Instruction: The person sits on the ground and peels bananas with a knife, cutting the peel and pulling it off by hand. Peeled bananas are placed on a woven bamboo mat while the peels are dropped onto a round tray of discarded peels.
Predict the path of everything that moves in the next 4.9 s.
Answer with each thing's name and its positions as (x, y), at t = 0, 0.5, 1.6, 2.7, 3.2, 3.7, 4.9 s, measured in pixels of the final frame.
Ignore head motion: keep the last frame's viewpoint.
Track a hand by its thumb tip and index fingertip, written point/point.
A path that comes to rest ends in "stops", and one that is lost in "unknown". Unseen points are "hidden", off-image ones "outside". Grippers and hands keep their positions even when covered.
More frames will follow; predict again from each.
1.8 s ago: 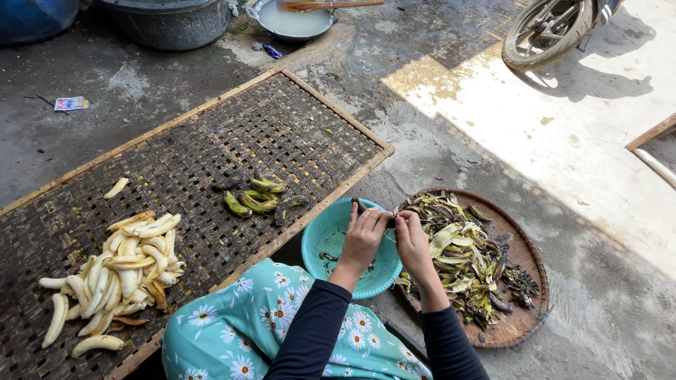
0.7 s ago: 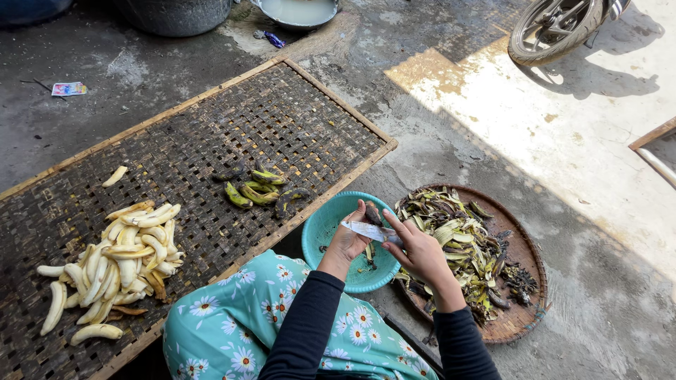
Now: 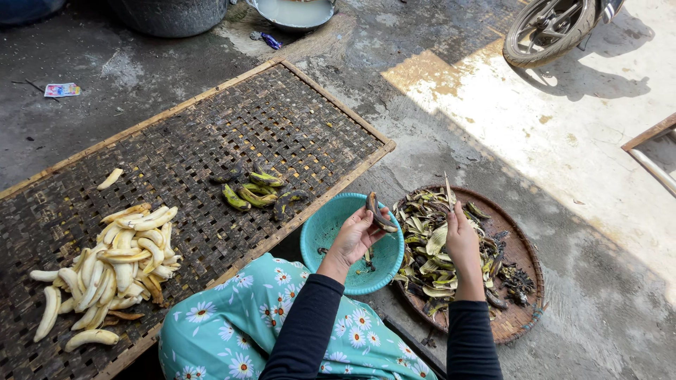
kitchen knife with dark handle: (451, 203) (391, 244) (461, 213) (420, 205) (403, 210) (487, 188) (427, 200)
small dark overripe banana: (377, 213) (383, 217) (381, 218) (370, 214) (382, 219) (398, 227) (398, 217)
left hand: (371, 211)/(381, 207) (370, 209)/(386, 206) (378, 215)/(387, 205) (375, 212)/(373, 203) (387, 221)/(387, 211) (400, 237)/(407, 226) (399, 226)/(394, 210)
right hand: (450, 210)/(459, 197) (401, 255)/(390, 226) (461, 211)/(453, 211) (405, 219)/(405, 215) (398, 220)/(398, 217) (477, 199)/(477, 201) (409, 207)/(412, 209)

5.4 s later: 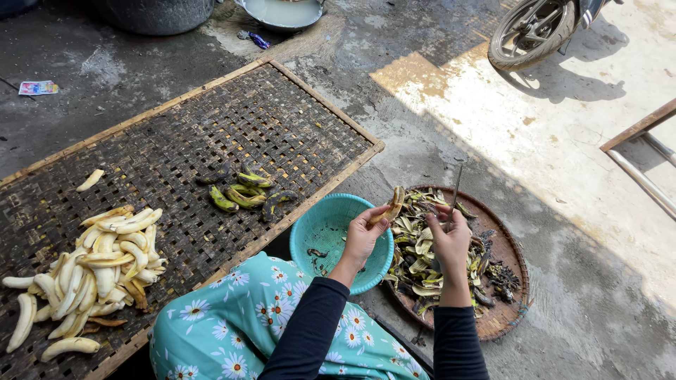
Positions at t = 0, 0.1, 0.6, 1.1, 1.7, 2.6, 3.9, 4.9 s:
kitchen knife with dark handle: (454, 201) (428, 213) (419, 203) (411, 204) (452, 198) (346, 240) (325, 221) (272, 148)
small dark overripe banana: (391, 209) (395, 213) (390, 219) (381, 218) (353, 221) (333, 224) (332, 226) (184, 212)
left hand: (387, 219)/(388, 208) (390, 222)/(393, 212) (384, 221)/(381, 202) (381, 218)/(372, 200) (341, 204)/(344, 196) (302, 198)/(311, 191) (317, 205)/(324, 207) (169, 183)/(173, 182)
right hand: (429, 215)/(437, 209) (420, 217)/(417, 209) (407, 206)/(401, 203) (394, 213)/(395, 211) (427, 212)/(437, 213) (356, 250)/(347, 227) (340, 237)/(335, 215) (280, 164)/(285, 140)

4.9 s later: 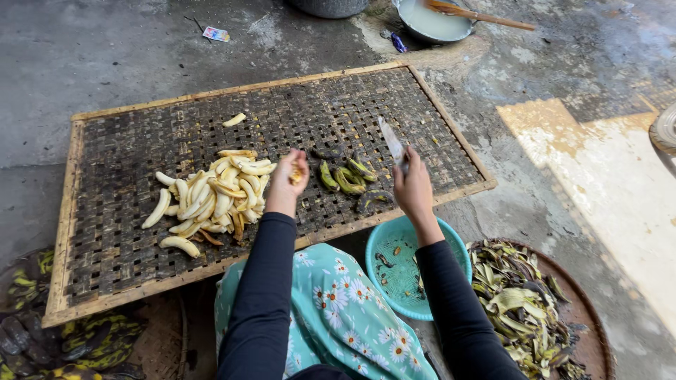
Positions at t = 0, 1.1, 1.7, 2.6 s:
kitchen knife with dark handle: (395, 148) (468, 210) (460, 233) (541, 309)
curved blackened banana: (372, 196) (448, 221) (452, 241) (424, 213)
left hand: (295, 145)/(298, 146) (452, 232)/(455, 212) (460, 246)/(460, 231) (428, 215)/(412, 197)
right hand: (396, 165)/(411, 144) (457, 228)/(467, 211) (463, 251)/(480, 233) (563, 302)/(541, 299)

